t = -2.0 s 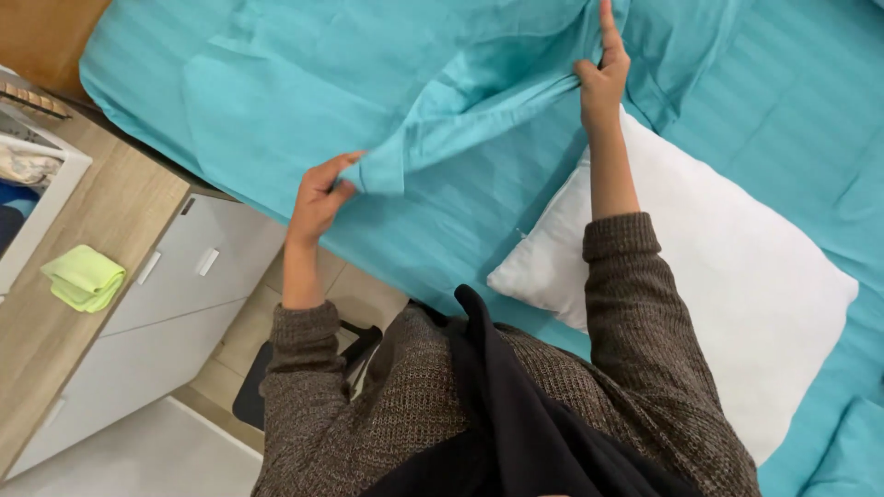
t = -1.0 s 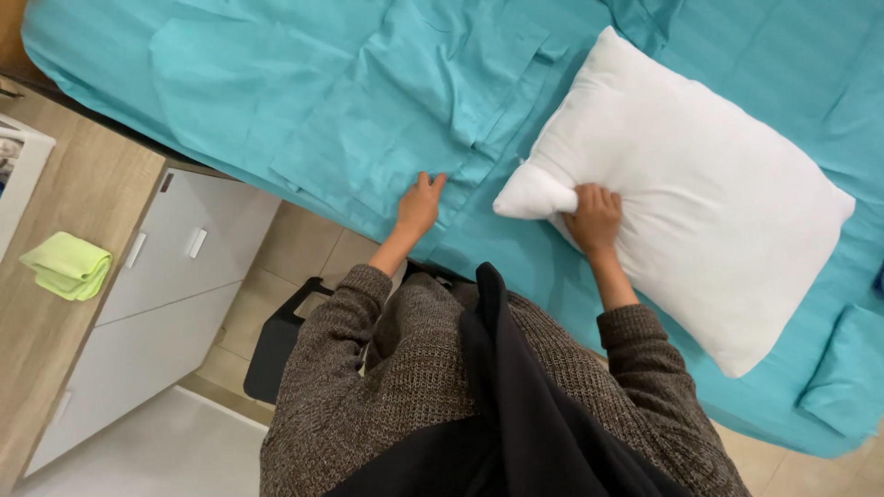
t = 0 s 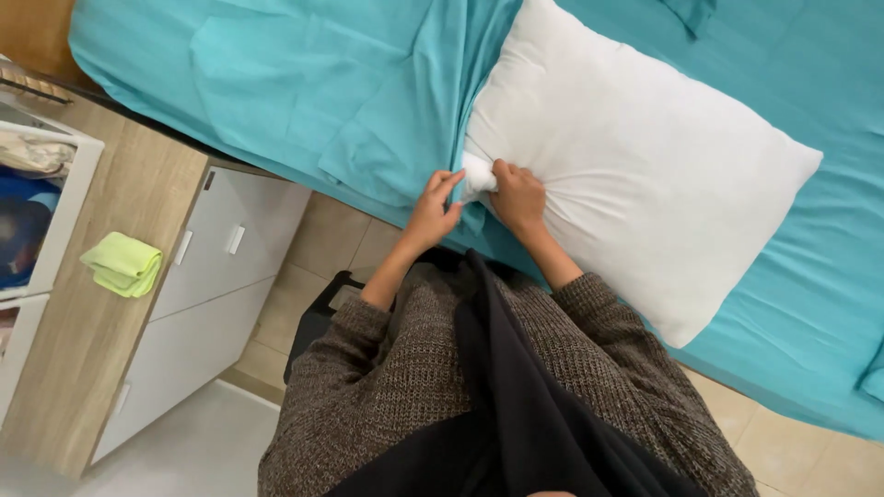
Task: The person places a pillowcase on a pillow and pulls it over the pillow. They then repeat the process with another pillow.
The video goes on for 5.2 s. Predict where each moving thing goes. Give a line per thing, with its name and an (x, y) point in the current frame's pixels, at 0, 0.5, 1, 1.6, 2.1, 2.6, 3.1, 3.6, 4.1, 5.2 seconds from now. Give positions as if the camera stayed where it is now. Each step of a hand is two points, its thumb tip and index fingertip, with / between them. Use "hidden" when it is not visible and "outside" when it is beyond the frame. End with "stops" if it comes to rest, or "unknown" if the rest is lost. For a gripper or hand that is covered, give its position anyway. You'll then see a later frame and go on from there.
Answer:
white pillow: (635, 166) (637, 159) (650, 150) (648, 163) (636, 175) (630, 179) (655, 166) (646, 168) (615, 165) (565, 160)
turquoise pillowcase: (352, 90) (366, 67) (368, 55) (369, 42) (371, 21) (423, 56) (417, 77) (418, 99) (405, 90) (393, 80)
left hand: (459, 201)/(466, 169) (476, 114)/(476, 81) (477, 84)/(477, 83) outside (547, 8)/(538, 5) (618, 76)/(614, 45) (484, 193)/(479, 178) (487, 235)/(464, 217) (462, 196)/(447, 189) (424, 230)/(416, 236)
right hand: (496, 185)/(498, 176) (547, 114)/(549, 97) (588, 48)/(594, 6) (544, 96)/(540, 39) (549, 75)/(557, 36) (575, 74)/(584, 54) (528, 214)/(520, 171) (529, 262)/(512, 227) (512, 179)/(526, 174) (449, 201)/(453, 179)

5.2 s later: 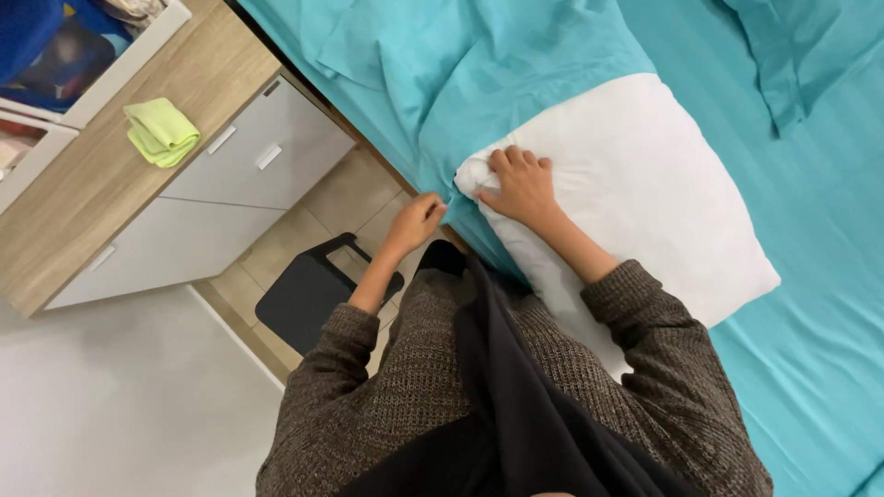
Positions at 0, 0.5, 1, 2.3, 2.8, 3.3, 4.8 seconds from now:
white pillow: (608, 193) (608, 189) (600, 187) (600, 201) (601, 194) (583, 214) (598, 213)
turquoise pillowcase: (477, 55) (476, 54) (468, 52) (484, 88) (490, 92) (510, 99) (503, 112)
left hand: (447, 209)/(436, 212) (481, 192)/(482, 190) (470, 190)/(448, 170) (496, 207)/(497, 193) (444, 223)/(447, 220) (467, 229)/(470, 232) (500, 222)/(484, 201)
right hand: (483, 189)/(495, 170) (494, 180)/(495, 173) (592, 102)/(594, 72) (677, 107)/(673, 92) (680, 107)/(665, 100) (694, 91)/(691, 103) (642, 161)/(645, 118)

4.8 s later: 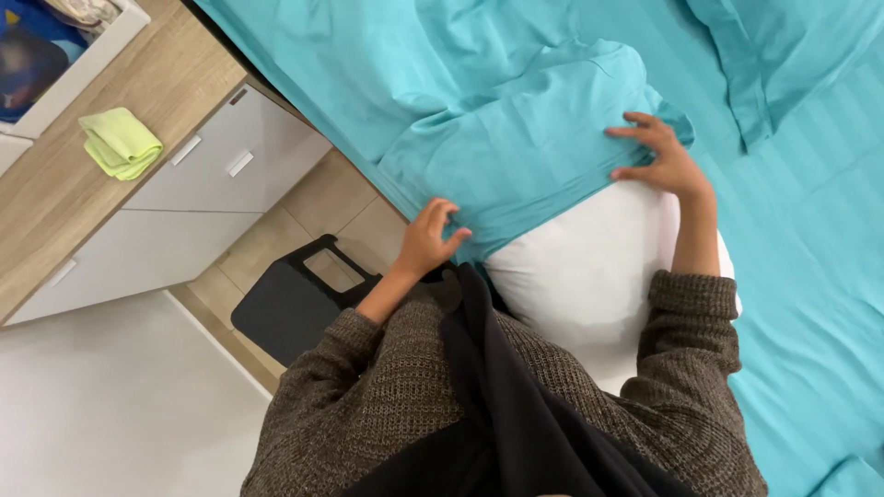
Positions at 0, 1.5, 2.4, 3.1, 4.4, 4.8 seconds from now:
white pillow: (573, 221) (559, 202) (559, 189) (568, 194) (578, 214) (581, 213)
turquoise pillowcase: (477, 117) (490, 106) (456, 77) (451, 84) (438, 77) (440, 81)
left hand: (474, 230)/(458, 208) (434, 187)/(422, 179) (481, 214)/(478, 202) (433, 206)/(415, 187) (471, 181)/(472, 166) (453, 218)/(448, 201)
right hand: (618, 168)/(621, 124) (651, 70)/(654, 70) (576, 127)/(564, 103) (448, 225)/(467, 183) (505, 220)/(498, 184) (502, 225)/(496, 194)

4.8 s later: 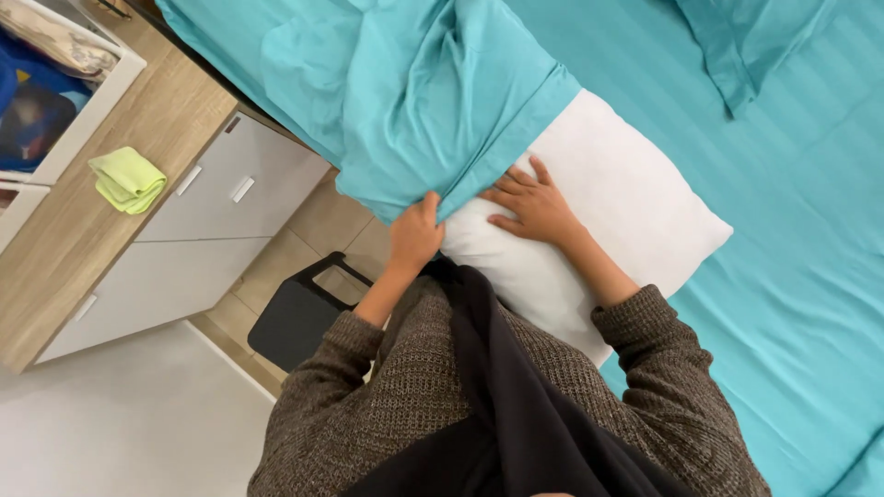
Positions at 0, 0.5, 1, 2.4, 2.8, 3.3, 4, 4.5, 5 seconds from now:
white pillow: (566, 200) (570, 190) (572, 205) (557, 209) (544, 212) (550, 198) (547, 182) (537, 170) (555, 188)
turquoise pillowcase: (414, 90) (420, 96) (425, 97) (417, 100) (420, 89) (436, 94) (421, 86) (417, 80) (449, 99)
left hand: (443, 219)/(436, 203) (444, 252)/(440, 236) (511, 183)/(501, 146) (541, 68)/(542, 44) outside (519, 30)/(519, 18) (536, 97)/(540, 71) (443, 218)/(435, 206) (450, 250)/(455, 240)
right hand: (490, 221)/(481, 191) (451, 236)/(444, 210) (594, 102)/(600, 93) (570, 121)/(571, 89) (515, 157)/(507, 114) (547, 133)/(565, 81) (570, 108)/(598, 66) (600, 60)/(587, 42) (634, 144)/(625, 130)

